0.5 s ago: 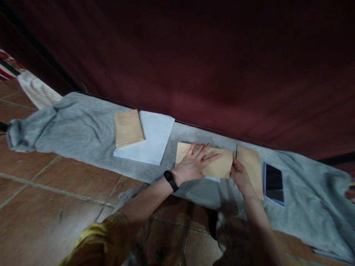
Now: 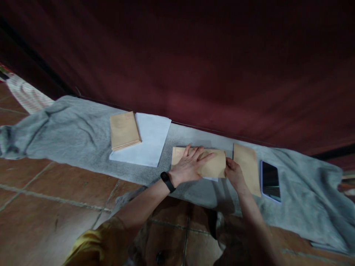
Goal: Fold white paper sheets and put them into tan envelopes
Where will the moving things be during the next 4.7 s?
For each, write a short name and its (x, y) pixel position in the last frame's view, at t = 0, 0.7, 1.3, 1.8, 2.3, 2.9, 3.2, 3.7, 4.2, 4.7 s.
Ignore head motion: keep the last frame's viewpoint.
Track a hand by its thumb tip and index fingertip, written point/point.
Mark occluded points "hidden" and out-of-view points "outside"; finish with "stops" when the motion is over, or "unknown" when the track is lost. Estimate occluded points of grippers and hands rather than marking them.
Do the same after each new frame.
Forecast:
tan envelope: (200, 162) (198, 162) (197, 163) (204, 165) (199, 167) (188, 152) (179, 151) (176, 152) (176, 153) (182, 154)
folded white paper sheet: (209, 179) (209, 179) (209, 179) (209, 179) (209, 179) (209, 179) (206, 167) (217, 163) (225, 158) (227, 161)
left hand: (201, 175)/(214, 154) (201, 178)/(212, 155) (201, 181)/(213, 158) (197, 180)/(210, 157) (198, 181)/(212, 160) (187, 164)/(195, 141) (179, 164)/(187, 141) (176, 166)/(184, 142) (177, 166)/(184, 142) (182, 168)/(190, 143)
right hand: (221, 164)/(219, 162) (226, 161)/(222, 160) (220, 168)/(218, 167) (222, 163)/(217, 163) (219, 164)/(213, 163) (225, 160)/(222, 160) (209, 167)/(215, 165) (222, 161)/(224, 161) (228, 158)/(227, 158) (224, 159)/(221, 163)

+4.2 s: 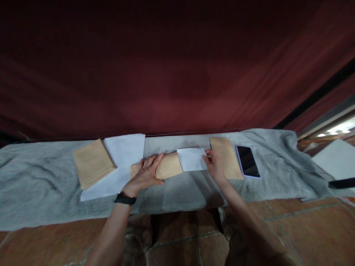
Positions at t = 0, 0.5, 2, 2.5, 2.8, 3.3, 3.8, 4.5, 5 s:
tan envelope: (157, 167) (162, 167) (178, 163) (183, 156) (182, 152) (178, 152) (185, 158) stops
folded white paper sheet: (192, 160) (196, 161) (203, 154) hidden hidden hidden hidden hidden hidden
left hand: (162, 181)/(162, 154) (167, 181)/(168, 153) (181, 178)/(183, 153) (181, 164)/(173, 146) (170, 160)/(162, 155) (185, 169)/(180, 163) (180, 173)/(176, 159) (200, 186)/(201, 174) (203, 194)/(202, 178)
right hand: (204, 155)/(205, 155) (202, 158)/(202, 162) (201, 160)/(201, 154) (202, 157)/(202, 157) (202, 160)/(202, 157) (194, 166)/(196, 164) (195, 173)/(196, 171) (194, 166)/(191, 161) (184, 166)/(181, 159)

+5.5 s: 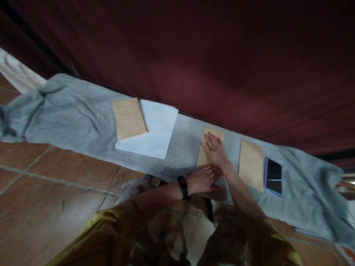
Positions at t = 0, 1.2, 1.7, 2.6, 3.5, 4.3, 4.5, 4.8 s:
left hand: (220, 190)/(223, 174) (216, 193)/(220, 180) (213, 158)/(215, 151) (221, 144)/(224, 136) (215, 165)/(221, 155) (215, 154)/(221, 148) (221, 149)/(222, 140) (220, 149)/(222, 141)
right hand: (205, 145)/(205, 136) (212, 159)/(205, 153) (206, 164)/(205, 154) (206, 169)/(202, 162) (220, 167)/(215, 170) (223, 158)/(217, 159) stops

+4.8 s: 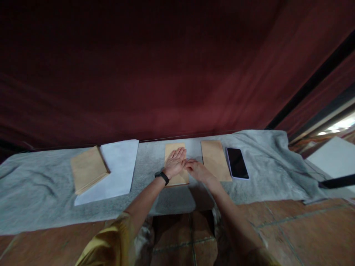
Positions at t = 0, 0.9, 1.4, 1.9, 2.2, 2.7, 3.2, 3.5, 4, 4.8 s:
left hand: (186, 160)/(186, 151) (190, 189)/(188, 172) (183, 183)/(188, 175) (179, 182)/(181, 169) (178, 181)/(179, 168) (173, 180)/(172, 168) (173, 179)/(173, 167) (183, 172)/(184, 162) (186, 161)/(185, 152) (183, 170)/(183, 160)
right hand: (188, 168)/(185, 172) (190, 171)/(187, 174) (189, 172)/(186, 175) (180, 183)/(178, 172) (179, 190)/(180, 175) (183, 187)/(186, 172) (173, 199)/(175, 181) (173, 199)/(175, 184) (175, 198)/(175, 183) (184, 196)/(175, 190)

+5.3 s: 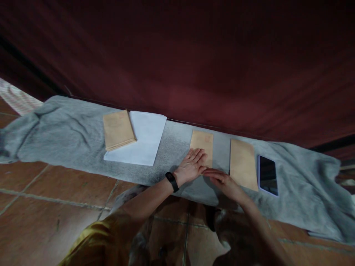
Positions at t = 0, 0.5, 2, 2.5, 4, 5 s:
left hand: (206, 168)/(206, 156) (204, 170)/(207, 159) (204, 171)/(205, 159) (200, 170)/(199, 155) (193, 163)/(197, 152) (211, 155)/(209, 145)
right hand: (209, 178)/(202, 176) (210, 163)/(205, 160) (206, 148)/(208, 140) (208, 154)/(212, 145) (203, 172)/(206, 156) (203, 172)/(207, 156)

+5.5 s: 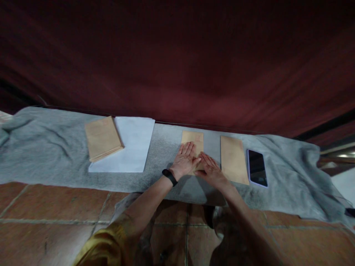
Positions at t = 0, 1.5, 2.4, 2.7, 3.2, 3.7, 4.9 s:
left hand: (200, 159)/(196, 147) (192, 172)/(195, 159) (187, 170)/(180, 146) (190, 170)/(178, 149) (189, 169)/(186, 153) (189, 166)/(187, 154) (185, 151)/(186, 148)
right hand: (197, 171)/(198, 156) (203, 174)/(198, 157) (202, 174)/(198, 156) (202, 174)/(198, 156) (192, 177)/(190, 158) (201, 171)/(195, 155) (198, 169)/(187, 157)

